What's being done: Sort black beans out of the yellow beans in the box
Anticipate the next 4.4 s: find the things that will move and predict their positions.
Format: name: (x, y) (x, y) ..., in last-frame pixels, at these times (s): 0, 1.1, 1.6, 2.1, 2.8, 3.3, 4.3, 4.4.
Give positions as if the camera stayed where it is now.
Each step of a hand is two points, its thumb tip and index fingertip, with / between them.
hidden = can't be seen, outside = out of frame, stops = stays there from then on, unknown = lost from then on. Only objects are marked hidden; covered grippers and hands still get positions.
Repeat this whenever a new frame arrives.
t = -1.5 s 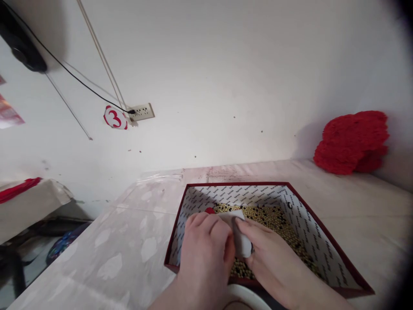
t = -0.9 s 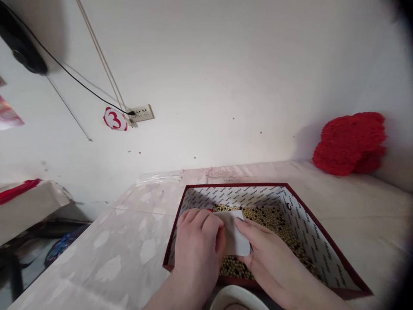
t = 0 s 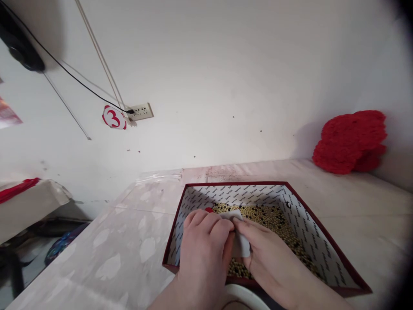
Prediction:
folded white tissue: (236, 232) (234, 232) (245, 216) (246, 216) (242, 220) (240, 220) (238, 224) (238, 224)
left hand: (230, 229)/(234, 234) (225, 227)/(226, 240) (255, 284)/(249, 302) (213, 232)/(218, 234) (200, 256)/(202, 251) (203, 257)/(204, 256) (234, 235)/(239, 227) (233, 234)/(238, 235)
right hand: (231, 220)/(231, 221) (233, 217)/(231, 219) (253, 207)/(256, 204) (253, 210)/(256, 207) (248, 210)/(249, 206) (249, 209)/(246, 204) (239, 214)/(236, 213) (238, 214)/(237, 213)

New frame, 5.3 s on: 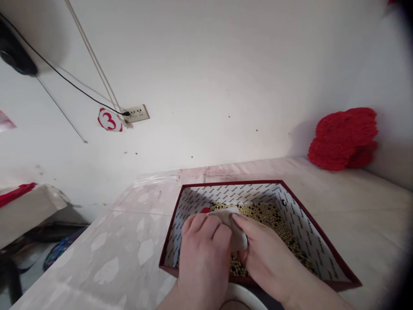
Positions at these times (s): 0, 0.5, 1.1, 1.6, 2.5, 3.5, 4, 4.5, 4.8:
folded white tissue: (233, 227) (229, 230) (228, 228) (231, 226) (230, 227) (227, 230) (230, 223) (236, 218) (234, 223)
left hand: (223, 229)/(225, 240) (220, 226)/(222, 235) (220, 227)/(223, 236) (223, 230)/(224, 238) (220, 230)/(222, 239) (212, 222)/(214, 231) (259, 305)/outside (202, 238)/(206, 239) (204, 252)/(204, 250)
right hand: (230, 214)/(229, 215) (230, 215)/(227, 212) (229, 215)/(228, 213) (229, 215)/(227, 215) (230, 214)/(228, 213) (228, 215)/(224, 213) (236, 210)/(233, 205) (244, 207)/(245, 203) (241, 210)/(239, 205)

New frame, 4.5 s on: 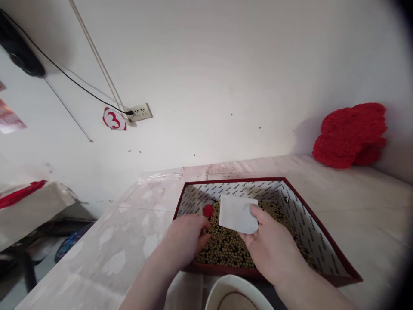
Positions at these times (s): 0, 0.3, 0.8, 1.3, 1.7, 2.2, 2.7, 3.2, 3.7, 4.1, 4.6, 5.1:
folded white tissue: (238, 214) (236, 218) (235, 218) (233, 221) (232, 224) (231, 223) (234, 229) (230, 227) (228, 222) (229, 224) (238, 216) (236, 218)
left hand: (204, 233)/(208, 234) (207, 246)/(206, 245) (201, 255)/(206, 255) (212, 219)/(214, 221) (226, 217)/(225, 224) (221, 219)/(221, 230) (224, 217)/(225, 228) (222, 219)/(223, 228) (243, 271)/(241, 281) (247, 296)/(241, 309) (211, 241)/(211, 241) (205, 246)/(207, 244)

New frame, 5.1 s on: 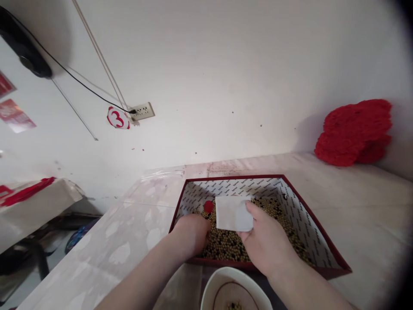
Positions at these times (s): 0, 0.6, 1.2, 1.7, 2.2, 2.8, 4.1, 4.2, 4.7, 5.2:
folded white tissue: (234, 213) (233, 213) (234, 218) (229, 219) (231, 214) (231, 218) (236, 210) (236, 209) (235, 212) (234, 216)
left hand: (205, 239)/(206, 237) (201, 236)/(201, 235) (230, 216)/(229, 225) (220, 212)/(221, 220) (227, 224)/(231, 222) (220, 218)/(222, 227) (202, 226)/(203, 226) (202, 234)/(202, 231) (200, 238)/(200, 236) (230, 215)/(229, 222)
right hand: (242, 201)/(241, 196) (241, 200)/(239, 195) (231, 203)/(229, 205) (229, 203)/(226, 203) (233, 202)/(230, 202) (230, 205)/(227, 205) unknown

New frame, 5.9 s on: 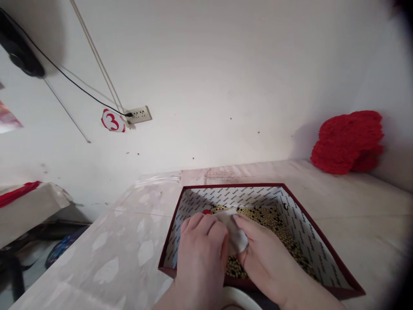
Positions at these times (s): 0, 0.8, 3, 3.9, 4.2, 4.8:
left hand: (222, 231)/(223, 241) (219, 227)/(221, 238) (206, 244)/(203, 239) (228, 238)/(228, 243) (230, 240)/(230, 247) (225, 227)/(226, 237)
right hand: (232, 216)/(231, 215) (230, 217)/(227, 214) (243, 211)/(242, 205) (233, 215)/(234, 215) (233, 215)/(235, 216) (230, 219)/(230, 218)

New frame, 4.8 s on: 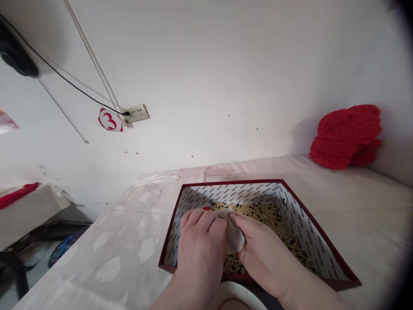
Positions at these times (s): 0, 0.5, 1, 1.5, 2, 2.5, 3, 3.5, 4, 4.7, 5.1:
folded white tissue: (232, 231) (228, 230) (226, 228) (230, 226) (229, 225) (226, 225) (226, 222) (235, 213) (233, 216) (233, 218) (234, 231)
left hand: (224, 224)/(225, 234) (217, 221)/(219, 229) (216, 223)/(219, 229) (222, 226)/(223, 237) (219, 225)/(221, 234) (215, 224)/(217, 233) (234, 280)/(233, 303) (200, 233)/(204, 232) (193, 253)/(196, 252) (196, 247)/(198, 248) (227, 224)/(227, 229)
right hand: (229, 216)/(229, 215) (228, 215)/(226, 211) (229, 211)/(226, 207) (230, 212)/(229, 212) (232, 212)/(229, 210) (231, 210)/(227, 208) (236, 207)/(233, 201) (246, 203)/(246, 198) (243, 205)/(242, 200) (242, 205)/(240, 199) (229, 211)/(227, 211)

